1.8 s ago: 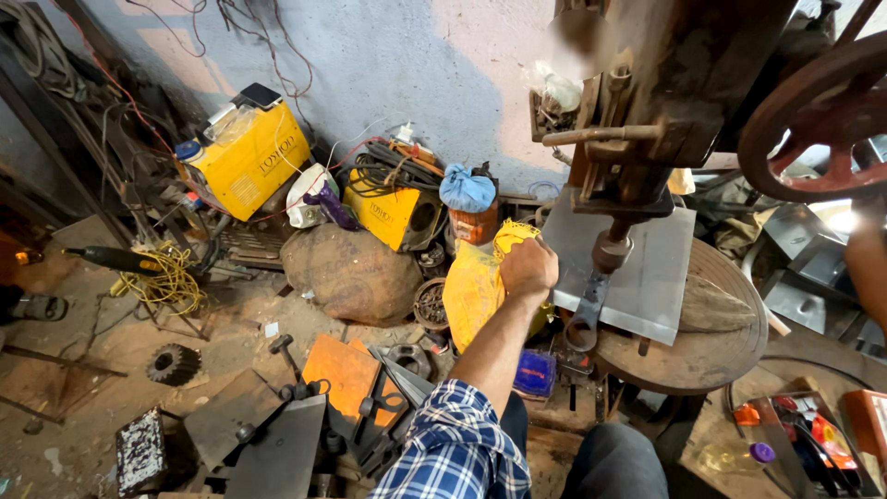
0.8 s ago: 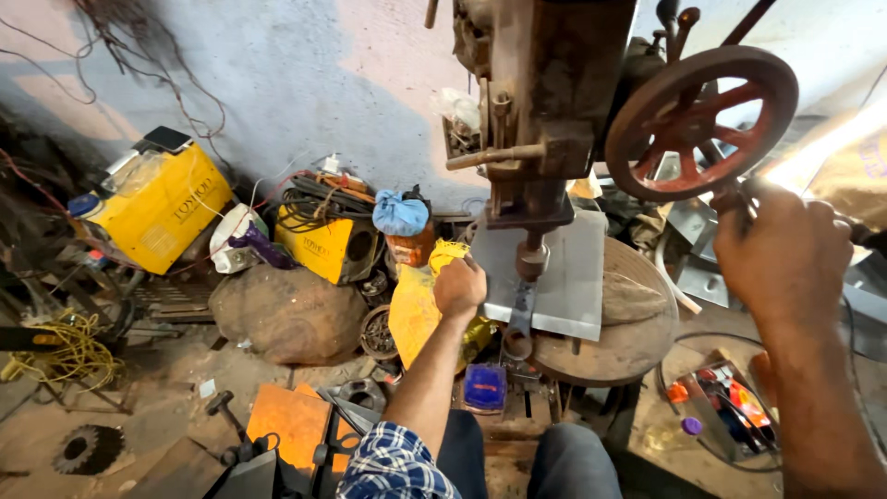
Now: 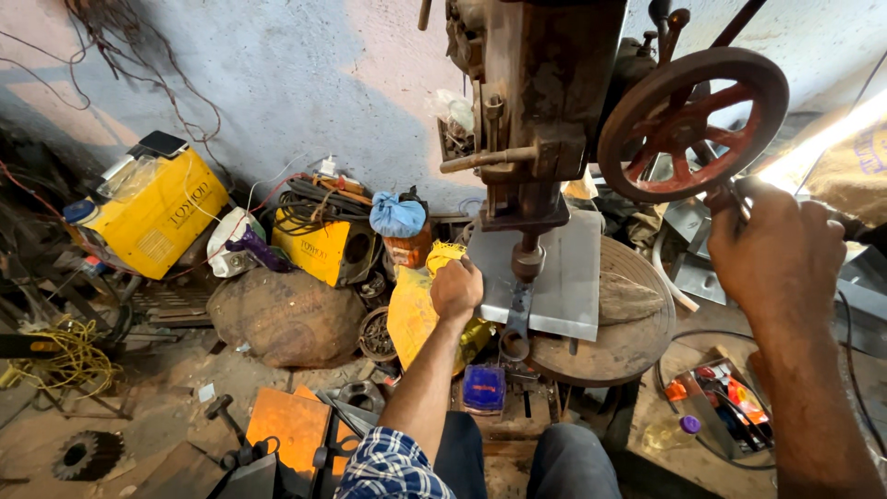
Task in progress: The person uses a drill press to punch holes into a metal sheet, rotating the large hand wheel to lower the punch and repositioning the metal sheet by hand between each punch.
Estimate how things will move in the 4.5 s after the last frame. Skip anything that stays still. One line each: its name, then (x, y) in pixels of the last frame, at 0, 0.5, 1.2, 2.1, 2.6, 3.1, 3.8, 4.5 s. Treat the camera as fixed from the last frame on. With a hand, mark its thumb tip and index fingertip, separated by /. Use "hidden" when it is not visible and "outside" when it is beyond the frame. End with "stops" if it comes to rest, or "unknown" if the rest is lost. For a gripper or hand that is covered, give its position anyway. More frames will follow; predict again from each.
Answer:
right hand: (722, 202)/(737, 211) (710, 198)/(713, 208) (702, 188)/(711, 204) (706, 200)/(717, 202) (720, 208)/(731, 210) (714, 203)/(732, 204) (713, 207)/(726, 208) (715, 202)/(735, 208)

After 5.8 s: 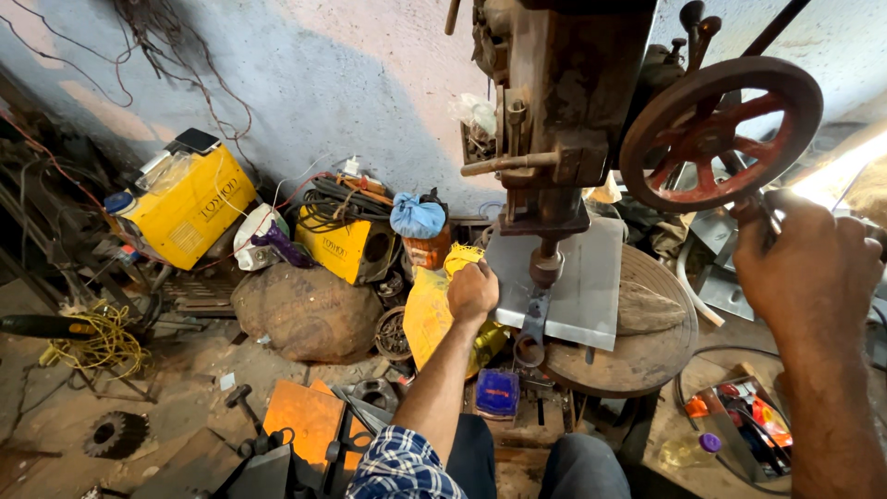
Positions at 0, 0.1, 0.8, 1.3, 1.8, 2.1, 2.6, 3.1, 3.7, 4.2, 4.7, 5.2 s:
drill press spoked feed lever: (748, 204) (748, 203) (840, 135) (860, 104) (836, 43) (836, 41) (852, 70) (842, 134) (741, 176) (740, 168) (732, 179) (734, 178)
right hand: (751, 211)/(768, 228) (750, 213)/(768, 221) outside/(856, 162) outside outside outside outside (822, 145)/(834, 145) (716, 194)/(727, 171) (723, 190)/(724, 154) (720, 202)/(723, 165) (716, 203)/(727, 158)

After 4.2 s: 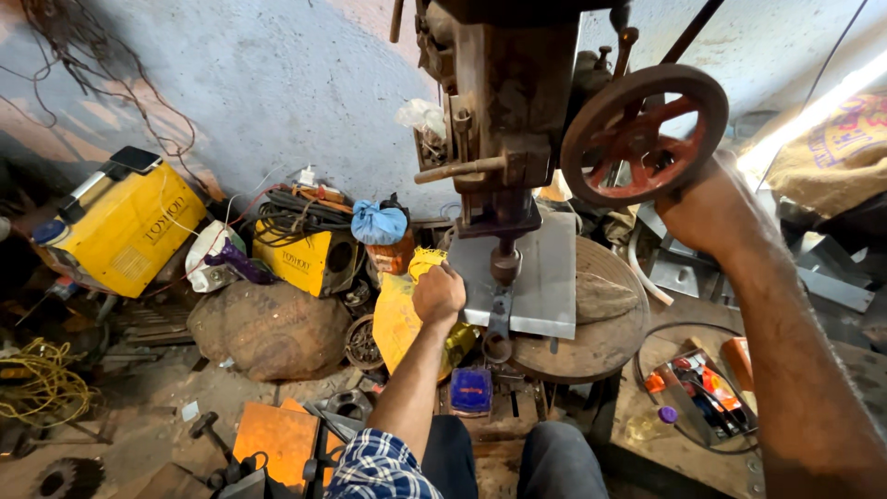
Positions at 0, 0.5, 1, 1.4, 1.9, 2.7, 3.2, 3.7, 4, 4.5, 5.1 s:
right hand: (652, 182)/(651, 149) (652, 193)/(651, 159) (648, 194)/(654, 153) (650, 193)/(654, 152) (651, 190)/(657, 152) (653, 201)/(659, 163) (649, 193)/(652, 164) (651, 204)/(652, 169) (649, 202)/(646, 165) (669, 206)/(658, 162) (666, 200)/(667, 183)

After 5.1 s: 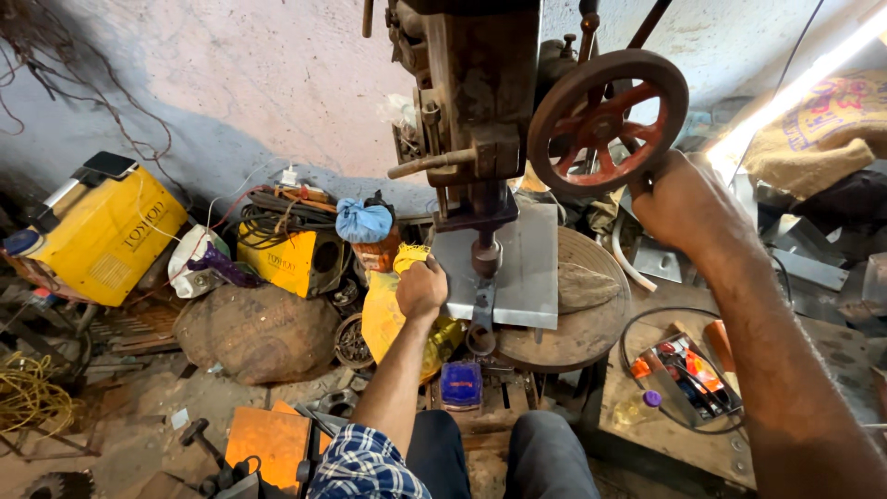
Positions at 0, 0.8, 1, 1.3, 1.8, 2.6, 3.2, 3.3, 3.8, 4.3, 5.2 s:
right hand: (633, 182)/(635, 166) (627, 180)/(630, 157) (626, 177)/(634, 160) (626, 180)/(638, 161) (624, 177)/(635, 163) (626, 181)/(633, 159) (631, 182)/(632, 155) (627, 184)/(629, 151) (623, 186)/(640, 176) (622, 188)/(634, 185) (626, 190)/(642, 185)

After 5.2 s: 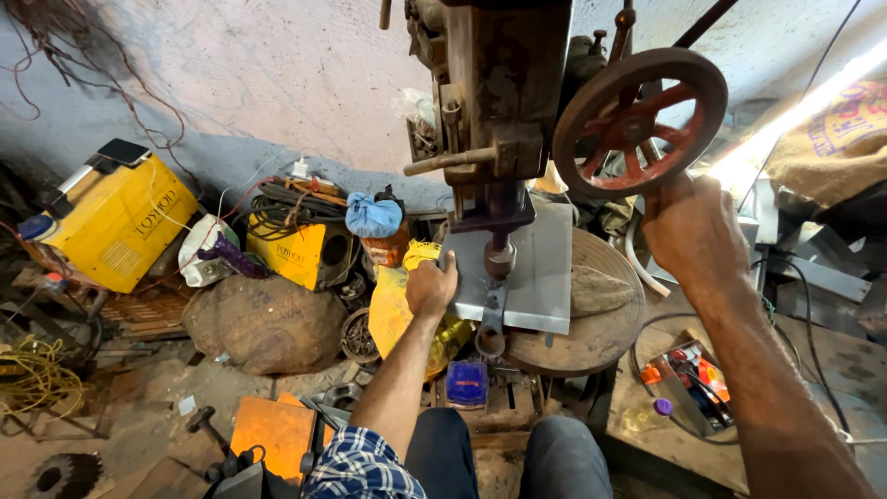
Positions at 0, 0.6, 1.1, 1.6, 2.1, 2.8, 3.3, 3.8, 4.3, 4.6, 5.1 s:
drill press spoked feed lever: (653, 159) (653, 160) (653, 161) (672, 185) stops
right hand: (649, 192)/(665, 188) (650, 194)/(668, 184) (652, 191)/(663, 169) (676, 199)/(670, 181) (684, 199)/(671, 190) (682, 201)/(670, 196) stops

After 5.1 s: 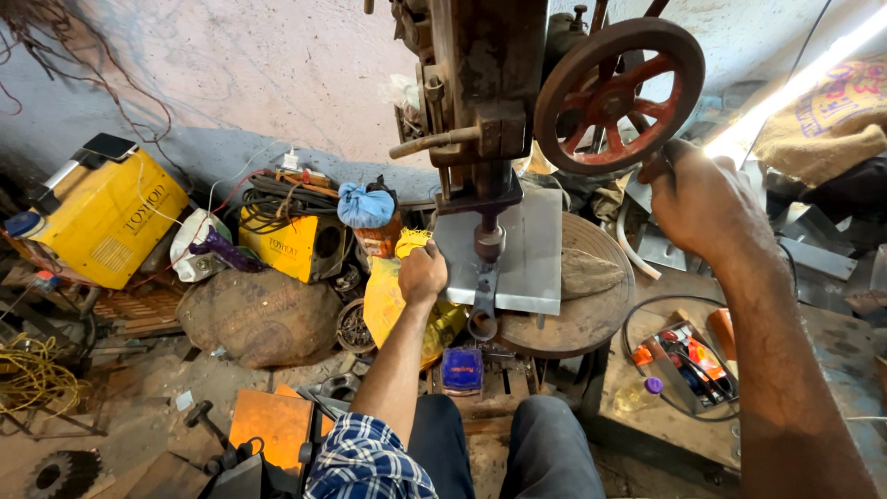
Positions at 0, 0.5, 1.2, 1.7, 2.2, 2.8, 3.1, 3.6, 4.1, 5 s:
drill press spoked feed lever: (653, 164) (652, 165) (652, 165) (651, 164) (651, 164) (654, 165) (655, 164) (712, 126) (715, 96) (715, 2)
left hand: (432, 239)/(429, 260) (432, 239)/(428, 259) (431, 240)/(428, 259) (432, 240)/(428, 260) (431, 240)/(428, 260) (432, 239)/(427, 259) (442, 239)/(428, 260) (454, 243)/(433, 259) stops
right hand: (662, 177)/(647, 170) (660, 176)/(647, 169) (663, 177)/(649, 168) (663, 177)/(649, 167) (660, 176)/(648, 171) (661, 176)/(649, 172) (661, 171)/(651, 167) (742, 121)/(726, 151) (812, 20)/(754, 86) outside

